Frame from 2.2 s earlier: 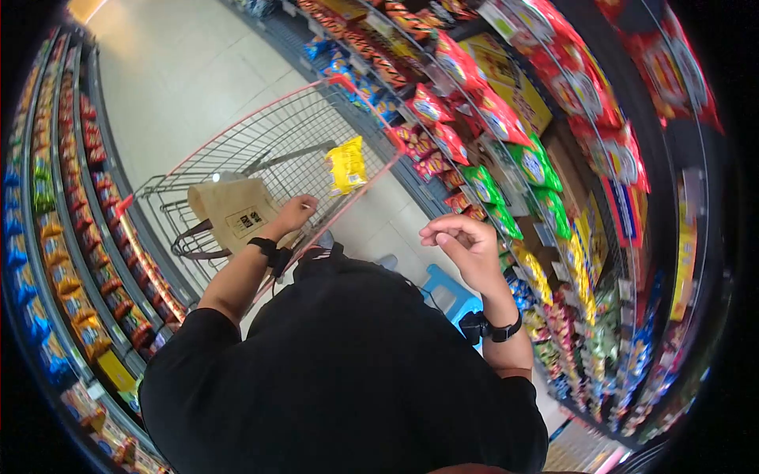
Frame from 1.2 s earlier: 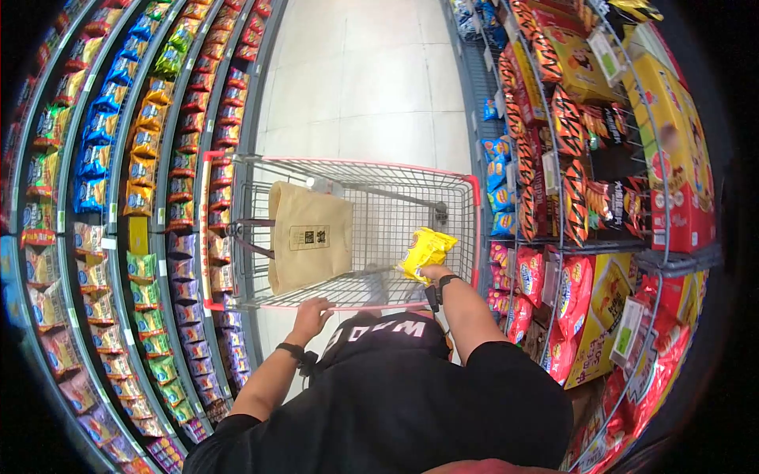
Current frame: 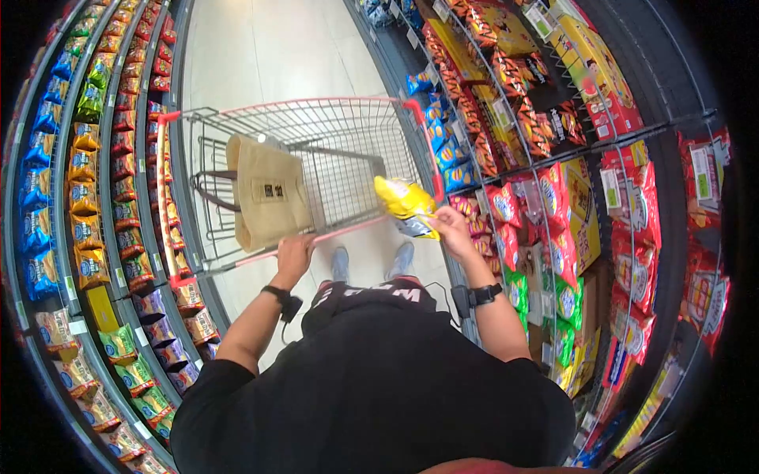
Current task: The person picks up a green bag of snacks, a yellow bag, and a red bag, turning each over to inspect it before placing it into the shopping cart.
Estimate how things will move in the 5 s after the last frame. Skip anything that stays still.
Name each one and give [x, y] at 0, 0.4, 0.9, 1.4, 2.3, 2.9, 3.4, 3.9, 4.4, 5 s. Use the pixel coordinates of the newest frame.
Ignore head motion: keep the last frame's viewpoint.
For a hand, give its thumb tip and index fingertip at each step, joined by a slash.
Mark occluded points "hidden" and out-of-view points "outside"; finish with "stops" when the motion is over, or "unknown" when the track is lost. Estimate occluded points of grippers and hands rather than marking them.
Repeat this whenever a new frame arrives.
yellow snack bag: [408, 207] [420, 252] [445, 342] [500, 423] [504, 463] [533, 418] [525, 403] [518, 429] [516, 420] [512, 422]
wire shopping cart with red trim: [306, 178] [294, 167] [399, 163] stops
left hand: [316, 245]/[315, 238] [308, 231]/[304, 214] [423, 335]/[439, 308] [499, 419]/[504, 404] [502, 459]/[518, 464] [536, 401]/[548, 386] [532, 392]/[529, 388] [519, 416]/[527, 403] [510, 415]/[520, 404] [510, 416]/[513, 420]
right hand: [429, 220]/[433, 218] [457, 271]/[457, 261] [489, 346]/[476, 342] [499, 424]/[504, 408] [497, 462]/[499, 445] [527, 422]/[533, 413] [529, 407]/[522, 396] [517, 426]/[517, 423] [503, 434]/[517, 431] [503, 430]/[511, 425]

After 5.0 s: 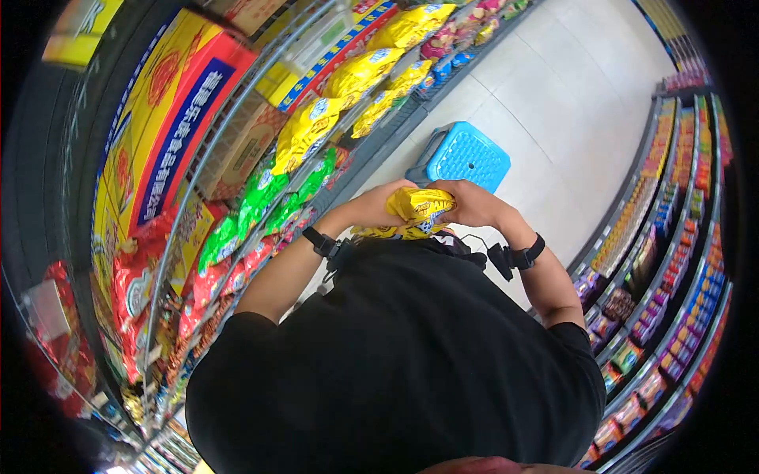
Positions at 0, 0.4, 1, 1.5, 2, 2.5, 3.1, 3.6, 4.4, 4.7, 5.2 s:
yellow snack bag: [417, 210] [463, 211] [490, 211] [481, 203] [402, 178] [346, 150] [350, 157] [330, 164] [330, 163] [330, 156] [336, 154]
left hand: [406, 224]/[419, 193] [462, 209]/[470, 194] [403, 120]/[381, 96] [381, 125]/[362, 107] [328, 187]/[308, 169] [294, 199]/[288, 200] [328, 186]/[318, 165] [314, 192]/[308, 177] [308, 194]/[303, 191] [308, 191]/[306, 188] [318, 194]/[312, 173]
right hand: [439, 220]/[429, 193] [486, 227]/[487, 203] [512, 231]/[516, 214] [504, 222]/[505, 204] [439, 181]/[425, 162] [369, 155]/[360, 140] [373, 164]/[365, 149] [349, 156]/[335, 147] [338, 151]/[335, 149] [336, 145]/[336, 143] [344, 161]/[335, 151]

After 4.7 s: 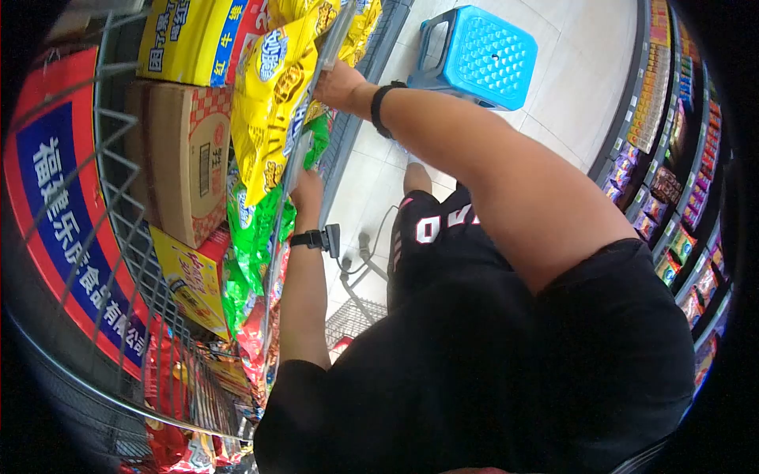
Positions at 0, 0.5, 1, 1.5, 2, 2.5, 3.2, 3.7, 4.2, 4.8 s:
yellow snack bag: [318, 107] [325, 101] [338, 94] stops
left hand: [309, 164]/[304, 160] [325, 163]/[304, 140] [366, 145]/[339, 117] unknown
right hand: [320, 90]/[318, 86] [342, 107]/[322, 99] [547, 109]/[540, 98] [574, 122]/[570, 121] [564, 111]/[556, 106] [559, 172]/[553, 164] [544, 109]/[538, 106] [473, 109]/[467, 105] [469, 233]/[465, 229] [440, 258]/[439, 254]

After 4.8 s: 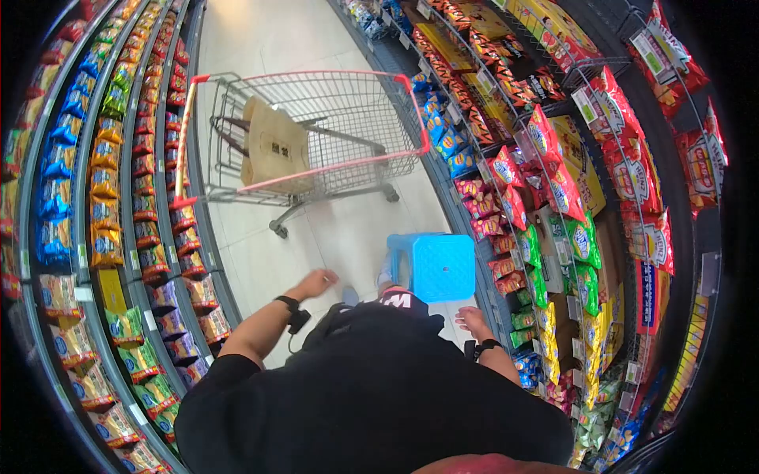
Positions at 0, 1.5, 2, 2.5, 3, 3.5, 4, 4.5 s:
wire shopping cart with red trim: [308, 136] [302, 138] [301, 133] [305, 101] [302, 61] [290, 34] [286, 29] [300, 26]
left hand: [332, 282]/[337, 280] [303, 169]/[303, 167] [301, 166]/[298, 163] [308, 130]/[301, 128] [304, 79]/[313, 69] [298, 42]/[310, 32] [297, 35]/[309, 26] [305, 36]/[310, 32]
right hand: [461, 311]/[458, 310] [419, 255]/[418, 256] [427, 219]/[426, 220] [451, 196]/[449, 197] [428, 190]/[428, 192] [387, 111]/[388, 115] [392, 105]/[392, 109] [422, 30]/[426, 26]

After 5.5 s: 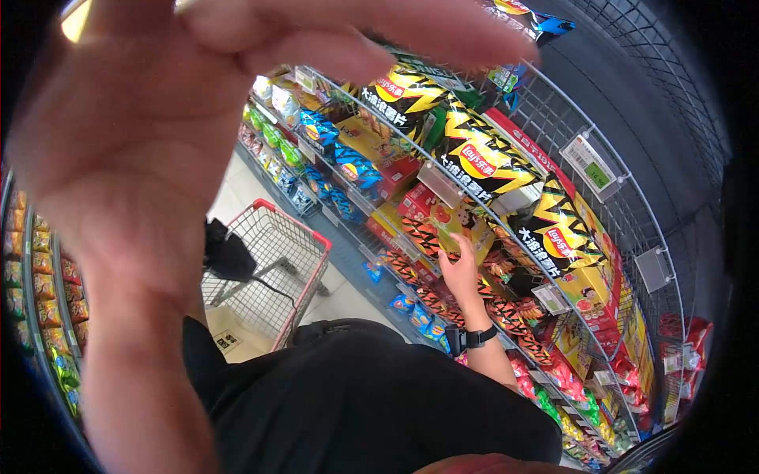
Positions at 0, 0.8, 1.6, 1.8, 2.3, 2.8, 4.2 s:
orange and black Lay's chip bag: [425, 238] [425, 238] [424, 234] [424, 234] [421, 236] [418, 222] [354, 264]
left hand: [141, 434]/[180, 2] [573, 229]/[604, 150] [518, 468]/[659, 358] outside/[652, 390] [411, 291]/[429, 270] [329, 270]/[333, 260] [337, 270]/[326, 244]
right hand: [442, 251]/[453, 234] [441, 260]/[443, 249] [437, 254]/[438, 244] [437, 256]/[439, 247] [426, 246]/[433, 227] [435, 229]/[434, 227] [362, 276]/[365, 261]

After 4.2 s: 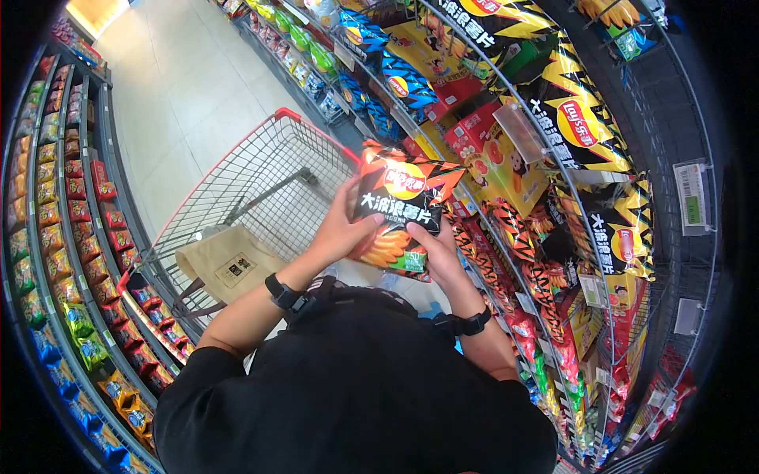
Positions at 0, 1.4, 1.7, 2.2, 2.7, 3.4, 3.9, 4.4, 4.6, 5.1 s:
orange and black Lay's chip bag: [401, 210] [305, 208] [309, 194] [265, 193] [270, 218] [285, 229] [295, 237] stops
orange and black Lay's chip bag: [510, 228] [510, 228] [510, 228] [510, 228] [509, 222] [495, 220] [429, 233] [411, 221] [414, 220] [423, 212]
left hand: [381, 218]/[368, 180] [334, 204]/[338, 187] [334, 216]/[324, 192] [279, 204]/[270, 190] [271, 227]/[256, 221] [432, 230]/[440, 195] [436, 265]/[438, 211] [403, 225]/[401, 202] [410, 241]/[404, 210] [414, 233]/[399, 203]
right hand: [409, 227]/[413, 205] [371, 218]/[365, 206] [349, 219]/[358, 187] [357, 237]/[354, 211] [518, 239]/[542, 222] [531, 251]/[534, 243] [503, 244]/[508, 203] [442, 236]/[432, 219] [445, 232]/[435, 219] [449, 235]/[433, 228]

